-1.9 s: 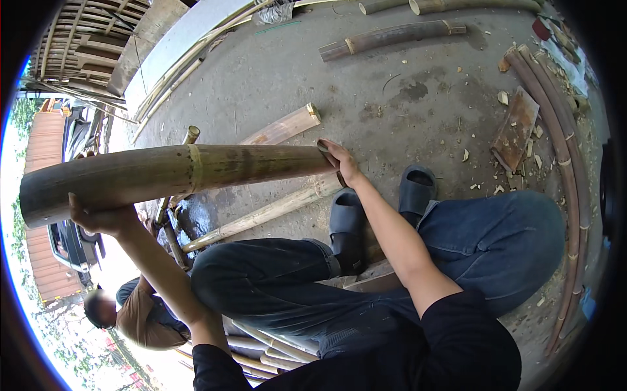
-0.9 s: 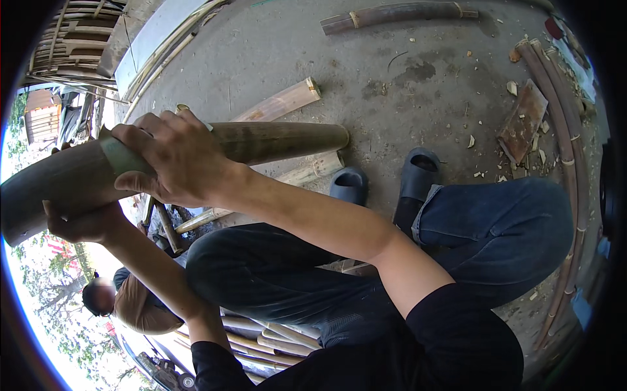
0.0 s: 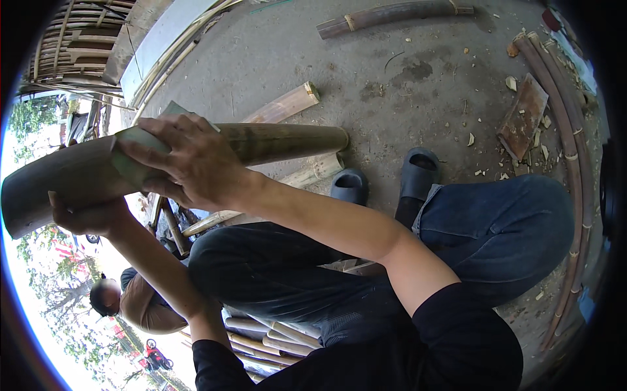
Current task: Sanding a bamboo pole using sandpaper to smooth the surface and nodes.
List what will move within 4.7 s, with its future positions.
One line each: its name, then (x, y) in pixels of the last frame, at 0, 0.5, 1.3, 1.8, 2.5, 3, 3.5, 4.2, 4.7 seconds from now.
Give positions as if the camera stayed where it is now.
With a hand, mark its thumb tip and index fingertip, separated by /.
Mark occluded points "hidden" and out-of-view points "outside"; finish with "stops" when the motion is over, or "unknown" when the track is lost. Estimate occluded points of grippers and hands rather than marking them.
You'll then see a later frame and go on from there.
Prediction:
thick green-brown bamboo pole: (230, 145) (190, 150) (211, 146) (201, 132) (203, 142) (130, 182) (196, 154) (211, 150) (208, 138)
green sandpaper sheet: (142, 154) (251, 131) (312, 128) (287, 119) (309, 129) (152, 164) (342, 140) (315, 125) (246, 128)
left hand: (53, 195)/(61, 157) (61, 193)/(66, 149) (55, 242)/(45, 151) (49, 161)/(55, 144) (55, 189)/(60, 151) (71, 250)/(43, 173) (69, 211)/(66, 153) (56, 206)/(59, 157) (58, 182)/(66, 145)
right hand: (158, 189)/(142, 147) (254, 133)/(248, 123) (311, 123)/(301, 113) (287, 122)/(279, 109) (299, 143)/(297, 114) (166, 209)/(139, 151) (335, 128)/(331, 129) (317, 127)/(311, 113) (250, 166)/(244, 116)

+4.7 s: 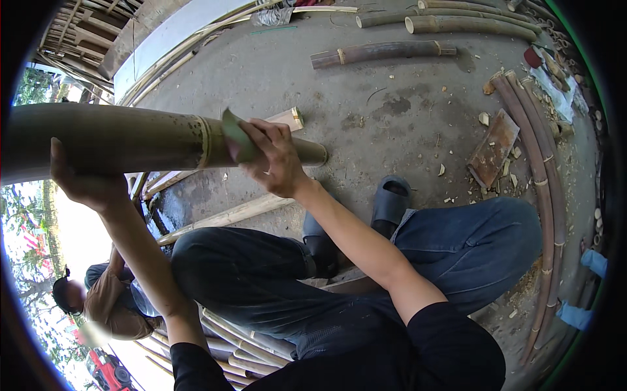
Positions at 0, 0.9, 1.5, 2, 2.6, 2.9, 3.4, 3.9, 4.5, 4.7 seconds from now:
thick green-brown bamboo pole: (205, 142) (180, 142) (173, 145) (199, 145) (187, 154) (191, 157) (183, 156) (214, 148) (168, 163) (164, 160)
green sandpaper sheet: (240, 139) (204, 139) (196, 142) (218, 140) (319, 161) (209, 143) (293, 155) (126, 143) (309, 161) (318, 160)
left hand: (54, 148)/(68, 115) (53, 162)/(63, 111) (50, 156)/(61, 108) (46, 157)/(57, 117) (51, 183)/(65, 122) (51, 204)/(65, 121) (45, 160)/(56, 133) (47, 176)/(57, 133) (54, 181)/(67, 142) (54, 170)/(66, 140)
right hand: (239, 175)/(240, 127) (191, 191)/(178, 111) (194, 171)/(181, 112) (198, 166)/(208, 101) (315, 146)/(308, 142) (217, 143)/(210, 143) (286, 147)/(282, 145) (132, 149)/(146, 145) (308, 163)/(312, 149) (310, 161)/(322, 147)

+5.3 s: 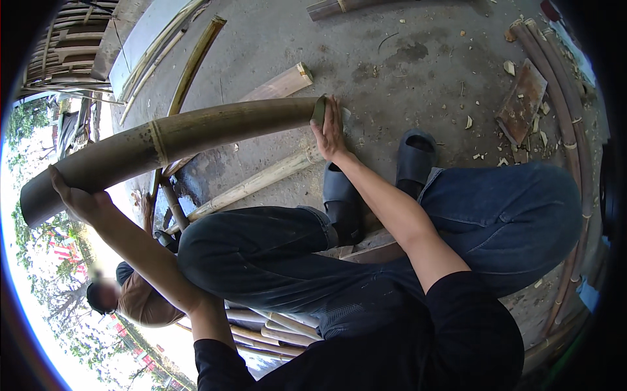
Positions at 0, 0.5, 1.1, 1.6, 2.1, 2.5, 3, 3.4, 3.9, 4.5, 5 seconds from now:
thick green-brown bamboo pole: (159, 144) (166, 138) (173, 137) (192, 138) (176, 104) (192, 113) (143, 112) (160, 106) (194, 98) (209, 110) (217, 147)
green sandpaper sheet: (321, 114) (268, 109) (231, 122) (246, 126) (163, 102) (220, 112) (168, 101) (186, 94) (255, 106) (262, 119) (247, 148)
left hand: (54, 168)/(61, 165) (48, 178)/(55, 155) (50, 164)/(57, 162) (54, 236)/(40, 150) (36, 212)/(42, 158) (36, 215)/(38, 149) (30, 188)/(37, 138) (26, 180)/(32, 134) (32, 160)/(42, 129) (54, 186)/(71, 109) (31, 248)/(33, 145)
right hand: (319, 115)/(332, 96) (268, 103)/(263, 98) (217, 149)/(204, 112) (235, 153)/(221, 105) (161, 183)/(131, 96) (221, 147)/(220, 77) (203, 172)/(159, 111) (168, 158)/(165, 74) (228, 99)/(235, 60) (234, 68)/(233, 95) (226, 89)/(228, 107)

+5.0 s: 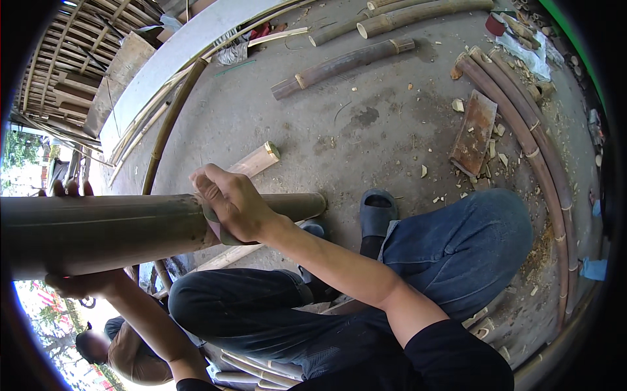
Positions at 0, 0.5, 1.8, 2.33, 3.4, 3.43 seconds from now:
thick green-brown bamboo pole: (199, 222) (204, 225) (163, 199) (132, 199) (162, 198) (162, 197)
green sandpaper sheet: (221, 223) (234, 215) (309, 199) (138, 202) (309, 193) (309, 193)
left hand: (48, 273)/(49, 192) (47, 281)/(40, 229) (73, 213)/(83, 178) (69, 205)/(80, 175) (74, 201)/(82, 186) (75, 199)/(82, 185)
right hand: (203, 179)/(206, 189) (227, 184)/(223, 199) (301, 209)/(302, 178) (144, 225)/(136, 173) (297, 194)/(309, 174) (297, 192)/(310, 173)

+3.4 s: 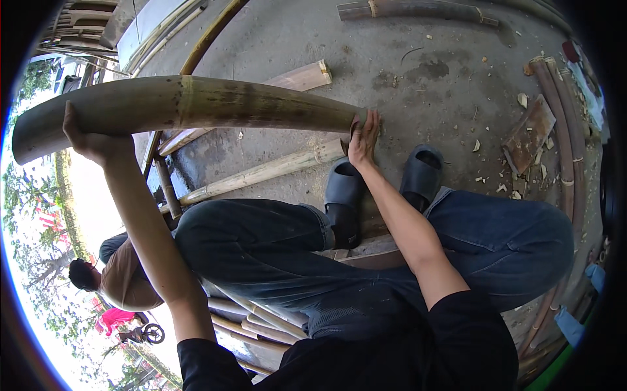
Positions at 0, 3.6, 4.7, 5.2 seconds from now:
thick green-brown bamboo pole: (185, 101) hidden (197, 92) (197, 95)
green sandpaper sheet: (358, 127) hidden (372, 113) (375, 114)
left hand: (68, 108)/(82, 90) (79, 52)/(104, 38) (107, 85)/(124, 78) (110, 84)/(130, 80)
right hand: (346, 123)/(363, 106) (190, 80)/(160, 7) (363, 123)/(368, 84) (364, 123)/(369, 84)

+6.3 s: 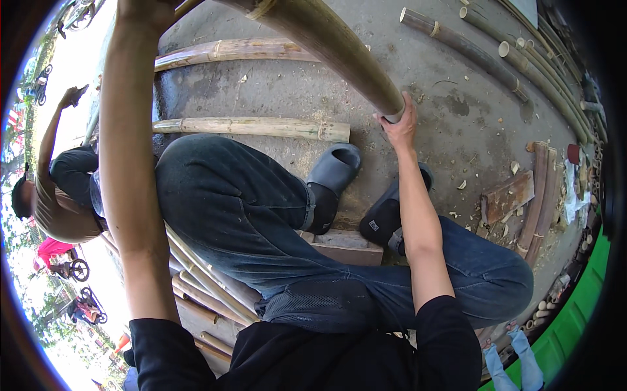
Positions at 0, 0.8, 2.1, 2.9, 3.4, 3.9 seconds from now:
thick green-brown bamboo pole: (266, 8) outside outside outside outside (319, 15)
green sandpaper sheet: (396, 112) (347, 41) (339, 38) (303, 19) (367, 80) (393, 115)
right hand: (373, 112)/(403, 86) (322, 46)/(372, 8) (304, 46)/outside (261, 23)/outside (339, 78)/(382, 52) (372, 118)/(398, 90)

